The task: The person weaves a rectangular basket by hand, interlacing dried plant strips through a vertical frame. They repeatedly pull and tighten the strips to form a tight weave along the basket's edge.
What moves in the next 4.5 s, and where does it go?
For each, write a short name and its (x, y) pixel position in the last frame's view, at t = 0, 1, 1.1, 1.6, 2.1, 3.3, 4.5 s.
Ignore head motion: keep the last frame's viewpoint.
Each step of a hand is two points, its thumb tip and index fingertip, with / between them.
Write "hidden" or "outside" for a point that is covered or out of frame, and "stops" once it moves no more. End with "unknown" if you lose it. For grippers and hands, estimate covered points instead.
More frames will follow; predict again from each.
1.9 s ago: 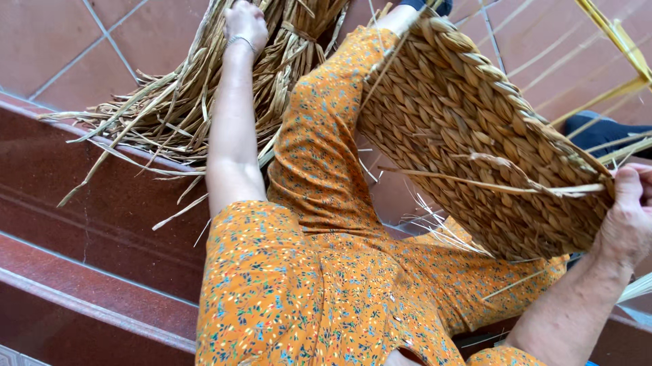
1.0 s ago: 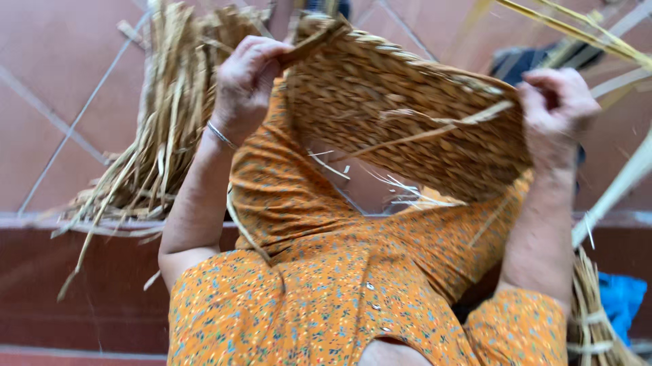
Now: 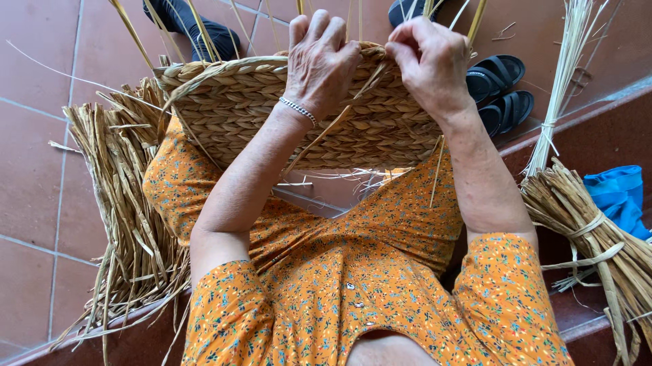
thick dried plant strip: (260, 64) outside outside (254, 32) (316, 55) (258, 36) (217, 95)
thin dried plant strip: (334, 122) (246, 105) (251, 113) (252, 118) (230, 125) (232, 88) (267, 66)
left hand: (357, 54)/(347, 55) (344, 61)/(348, 39) (346, 46)/(346, 32) (321, 55)/(341, 64) (327, 80)/(318, 60) (348, 13)/(344, 9) (307, 83)/(306, 76)
right hand: (388, 42)/(396, 38) (373, 42)/(372, 37) (373, 40)/(371, 36) (364, 40)/(363, 30) (357, 42)/(361, 42) (359, 44)/(356, 38) (339, 54)/(330, 42)

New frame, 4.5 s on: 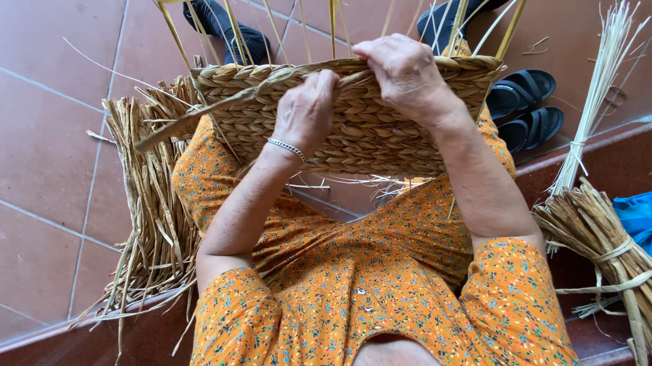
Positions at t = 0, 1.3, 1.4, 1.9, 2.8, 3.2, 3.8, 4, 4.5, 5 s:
woven rectangular basket on frame: (346, 117) (350, 115) (350, 113) (363, 102) (365, 96) (359, 111) (349, 116) stops
thick dried plant strip: (244, 96) (322, 127) (322, 127) (345, 106) (321, 141) (300, 156) (242, 97) stops
thin dried plant strip: (295, 70) hidden hidden hidden (318, 92) (301, 101) (270, 111) stops
brown dried plant strip: hidden hidden hidden hidden (157, 137) (207, 92) (354, 72) (353, 68) (360, 70) (311, 110)
left hand: (332, 89)/(331, 82) (334, 81)/(328, 46) (332, 71)/(328, 49) (338, 59)/(328, 58) (153, 110)/(145, 113) (195, 87)/(201, 78) (362, 67)/(353, 59) (361, 62)/(350, 59) (365, 63)/(358, 62) (305, 117)/(299, 115)
right hand: (366, 62)/(359, 51) (362, 66)/(362, 61) (364, 57)/(366, 56) (382, 46)/(384, 39) (400, 39)/(405, 32) (389, 54)/(391, 52) (377, 77)/(379, 70) (377, 78)/(379, 71) (379, 69)/(382, 67) (359, 47)/(353, 46)

